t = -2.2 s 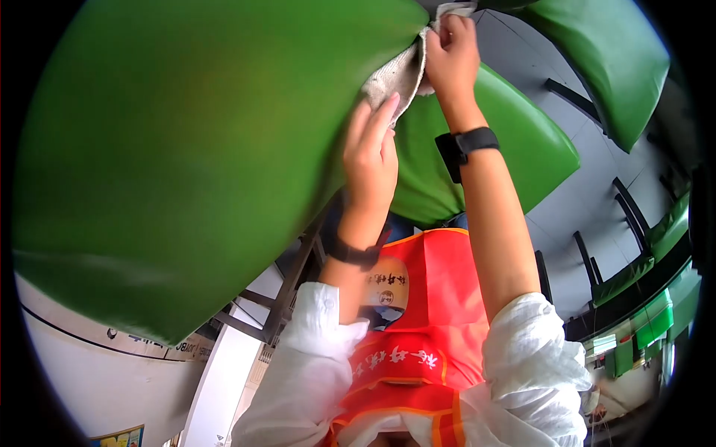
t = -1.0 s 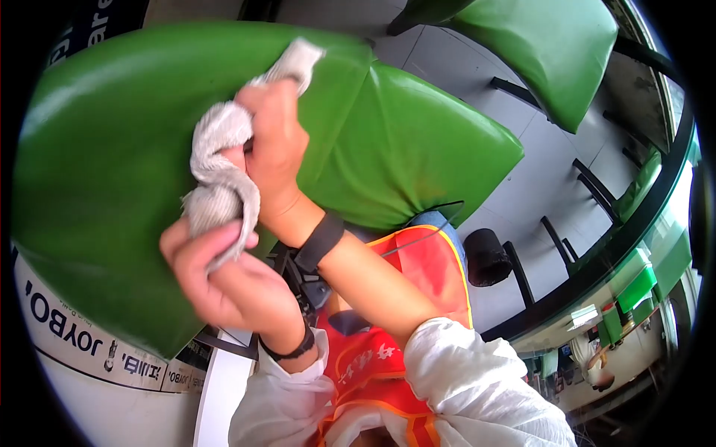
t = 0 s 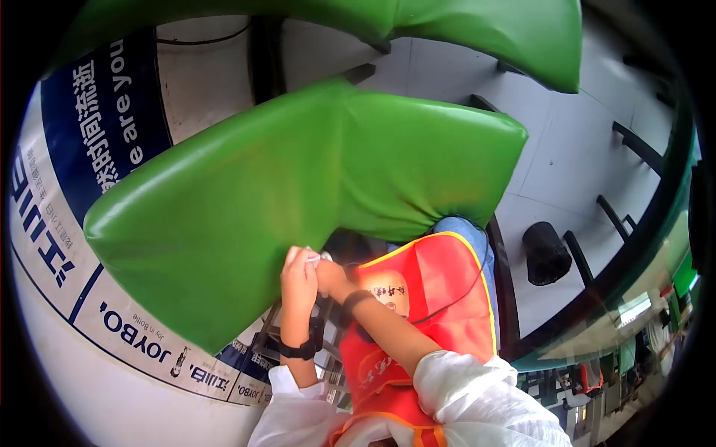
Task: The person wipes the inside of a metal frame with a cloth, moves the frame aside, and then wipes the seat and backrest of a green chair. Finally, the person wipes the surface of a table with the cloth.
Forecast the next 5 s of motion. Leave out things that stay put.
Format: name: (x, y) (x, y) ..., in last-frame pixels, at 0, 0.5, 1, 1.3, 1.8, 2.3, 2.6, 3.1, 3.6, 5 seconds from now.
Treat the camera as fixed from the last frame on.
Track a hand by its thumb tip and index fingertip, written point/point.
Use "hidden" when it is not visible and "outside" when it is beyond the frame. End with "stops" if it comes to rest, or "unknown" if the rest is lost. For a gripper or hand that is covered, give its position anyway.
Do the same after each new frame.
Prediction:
off-white cleaning cloth: (317, 259) (375, 293) (508, 405) (532, 403) (574, 344) (557, 348) (596, 318) (579, 333) (563, 344) hidden
left hand: (305, 261)/(313, 255) (333, 315)/(339, 298) (494, 420)/(498, 413) (518, 403)/(528, 396) (561, 351)/(578, 345) (539, 356)/(558, 348) (572, 331)/(592, 319) (613, 268)/(630, 255) (544, 344)/(568, 341) unknown
right hand: (303, 269)/(305, 260) (419, 280)/(420, 260) (513, 399)/(516, 391) (539, 401)/(553, 400) (561, 349)/(576, 344) (535, 362)/(558, 349) (567, 338)/(593, 326) (626, 287)/(646, 272) (541, 360)/(560, 349) unknown

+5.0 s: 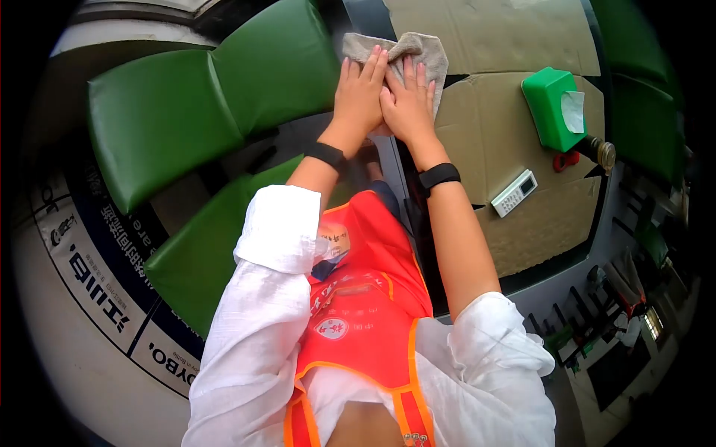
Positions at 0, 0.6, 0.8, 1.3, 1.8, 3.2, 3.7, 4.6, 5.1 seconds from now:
off-white cleaning cloth: (397, 56) outside outside (364, 14) (317, 191) (243, 157) (248, 90) (291, 18) (300, 64)
left hand: (387, 89)/(385, 51) outside (339, 7)/outside (274, 234)/(271, 239) (125, 184)/(137, 191) (152, 295)/(152, 288) (106, 217)/(102, 212) (100, 200)/(111, 197) (103, 203)/(110, 197)
right hand: (384, 93)/(386, 64) outside (339, 4)/outside (357, 58)/(346, 24) (318, 199)/(311, 166) (262, 161)/(251, 147) (261, 88)/(256, 75) (298, 40)/(295, 25) (309, 67)/(307, 57)

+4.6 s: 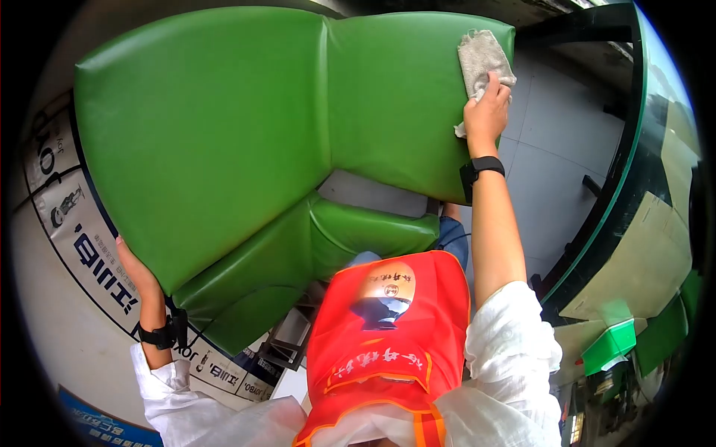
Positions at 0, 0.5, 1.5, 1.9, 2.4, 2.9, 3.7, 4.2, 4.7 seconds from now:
off-white cleaning cloth: (483, 65) (459, 137) (501, 56) (400, 11) (351, 188) (418, 193) (104, 216) (191, 214) (291, 74)
right hand: (474, 102)/(486, 82) (468, 151)/(474, 137) (498, 65)/(504, 56) (387, 37)/(396, 19) (365, 200)/(366, 186) (440, 175)/(438, 173) (142, 208)/(132, 193) (189, 246)/(184, 228) (291, 77)/(293, 57)

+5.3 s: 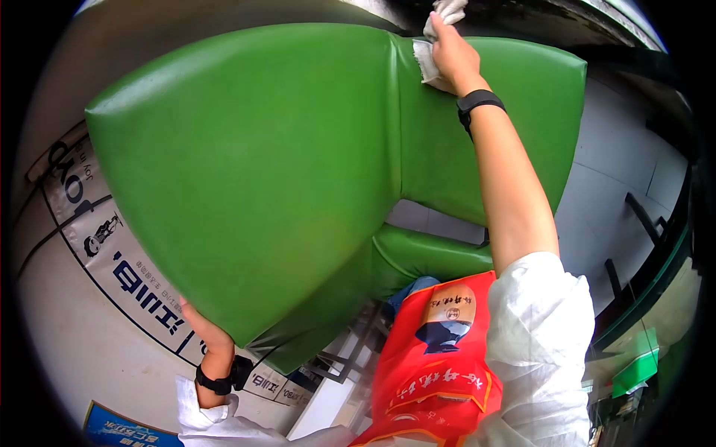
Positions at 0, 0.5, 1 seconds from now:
off-white cleaning cloth: (436, 42) (405, 194) (478, 57)
right hand: (437, 45)/(427, 20) (421, 230)/(402, 207) (483, 48)/(492, 37)

